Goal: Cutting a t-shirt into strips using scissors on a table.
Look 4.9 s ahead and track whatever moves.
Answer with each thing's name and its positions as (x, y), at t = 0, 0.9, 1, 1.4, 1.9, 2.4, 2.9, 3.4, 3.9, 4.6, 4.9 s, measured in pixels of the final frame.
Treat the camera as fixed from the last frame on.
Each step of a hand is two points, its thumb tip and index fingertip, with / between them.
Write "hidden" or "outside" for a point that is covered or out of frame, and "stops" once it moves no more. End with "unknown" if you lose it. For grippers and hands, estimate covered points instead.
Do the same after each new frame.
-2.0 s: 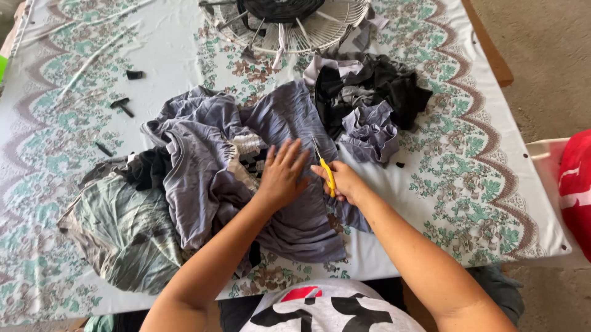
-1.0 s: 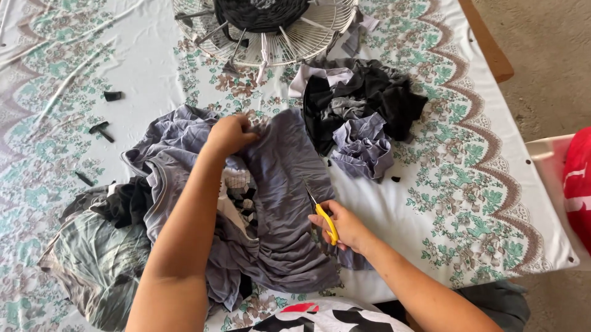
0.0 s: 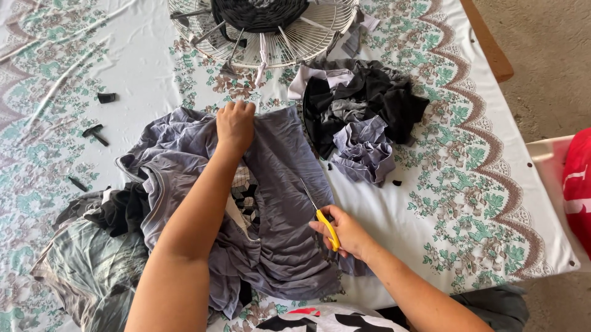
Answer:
yellow-handled scissors: (320, 216) (317, 203) (318, 203) (319, 199) (317, 202) (316, 195) (314, 191) (316, 192) (316, 188) (313, 180) (314, 181)
left hand: (250, 113)/(251, 111) (303, 256)/(308, 227) (300, 248)/(302, 216) (317, 261)/(316, 216) (319, 267)/(322, 220) (320, 270)/(323, 221) (319, 272)/(324, 225) (314, 246)/(317, 203) (315, 252)/(319, 208) stops
right hand: (312, 224)/(318, 214) (308, 205)/(316, 207) (310, 204)/(318, 207) (310, 203)/(318, 203) (308, 203)/(317, 203) (306, 197)/(315, 205) (302, 194)/(312, 199) (307, 196)/(317, 203) (307, 189)/(317, 193) (301, 181)/(313, 188) (303, 182)/(315, 184)

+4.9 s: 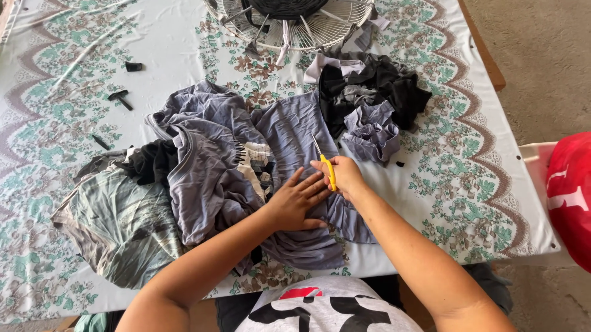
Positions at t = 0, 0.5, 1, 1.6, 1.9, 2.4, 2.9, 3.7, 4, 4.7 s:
yellow-handled scissors: (324, 161) (322, 160) (322, 171) (321, 163) (320, 162) (320, 167) (318, 173) (314, 176) (316, 174) (315, 170)
left hand: (323, 228)/(330, 188) (326, 207)/(327, 169) (324, 223)/(327, 183) (325, 222)/(328, 184) (324, 224)/(329, 185) (325, 236)/(331, 196) (301, 168)/(295, 142) (307, 195)/(307, 173) (308, 213)/(314, 184) (318, 223)/(322, 188)
right hand: (314, 161)/(323, 166) (314, 161)/(325, 162) (313, 174)/(324, 174) (311, 164)/(324, 164) (309, 162)/(323, 162) (311, 167)/(325, 166) (308, 176)/(324, 163) (309, 181)/(320, 176) (311, 177)/(322, 174) (308, 172)/(322, 169)

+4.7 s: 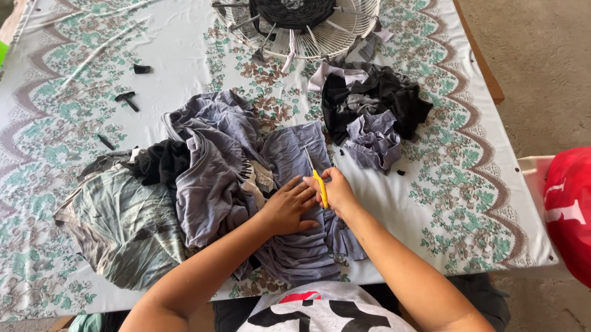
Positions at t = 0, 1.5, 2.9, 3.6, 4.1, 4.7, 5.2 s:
yellow-handled scissors: (316, 176) (310, 155) (299, 137) (298, 133) (322, 130) (386, 131) (393, 119)
purple-gray fabric strip: hidden hidden hidden hidden (361, 234) (364, 177) (373, 133)
left hand: (317, 229)/(322, 194) (319, 230)/(327, 194) (317, 230)/(324, 194) (317, 228)/(324, 193) (333, 229)/(328, 193) (354, 168)/(357, 136) (318, 188)/(310, 157)
right hand: (309, 177)/(322, 175) (301, 153)/(315, 156) (289, 128)/(302, 137) (292, 126)/(307, 133) (311, 133)/(314, 121) (357, 149)/(371, 128) (380, 140)/(400, 110)

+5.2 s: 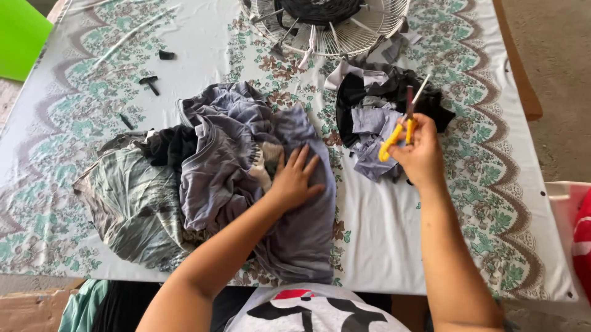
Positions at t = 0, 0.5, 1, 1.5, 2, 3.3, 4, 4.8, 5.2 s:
yellow-handled scissors: (404, 124) (348, 169) (337, 134) (336, 158) (327, 138) (341, 150) (356, 208) (348, 210) (348, 209)
purple-gray printed t-shirt: (259, 179) (255, 160) (253, 150) (245, 156) (247, 150) (251, 137) stops
left hand: (322, 189)/(317, 158) (320, 176)/(323, 156) (301, 162)/(308, 141) (299, 183)/(304, 165) (299, 164)/(287, 141) (317, 179)/(312, 151) (327, 183)/(323, 182) (325, 181)/(337, 175) (327, 191)/(342, 183)
right hand: (389, 145)/(413, 116) (333, 179)/(344, 163) (322, 142)/(334, 129) (324, 169)/(335, 155) (322, 144)/(324, 136) (339, 162)/(338, 146) (363, 212)/(358, 217) (348, 215)/(349, 213) (348, 214)/(349, 214)

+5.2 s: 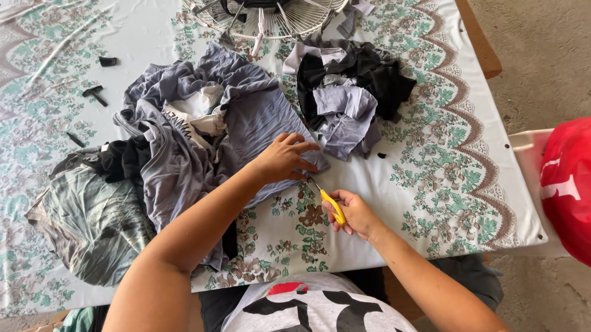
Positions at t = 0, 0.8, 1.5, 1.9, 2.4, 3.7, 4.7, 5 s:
yellow-handled scissors: (325, 196) (319, 192) (317, 190) (319, 191) (317, 188) (320, 196) (317, 188) (314, 188)
left hand: (302, 180)/(316, 170) (304, 184)/(317, 170) (304, 184)/(318, 168) (303, 209)/(300, 186) (306, 208)/(304, 183) (303, 184)/(319, 171) (304, 185)/(321, 171) (303, 180)/(314, 157)
right hand: (326, 201)/(327, 200) (316, 200)/(321, 195) (313, 194)/(318, 192) (318, 195)/(322, 197) (313, 197)/(320, 192) (316, 204)/(322, 198) (310, 194)/(323, 183) (309, 189)/(321, 188)

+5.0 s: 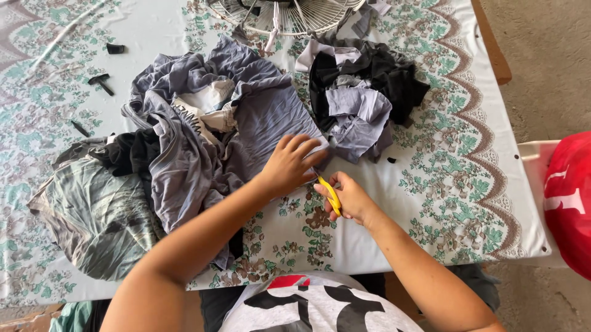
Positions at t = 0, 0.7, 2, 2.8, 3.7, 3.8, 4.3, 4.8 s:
left hand: (312, 176)/(325, 153) (328, 214)/(324, 179) (323, 218)/(326, 187) (322, 229)/(323, 188) (323, 232)/(327, 190) (323, 233)/(327, 191) (319, 221)/(324, 185) (319, 231)/(328, 188)

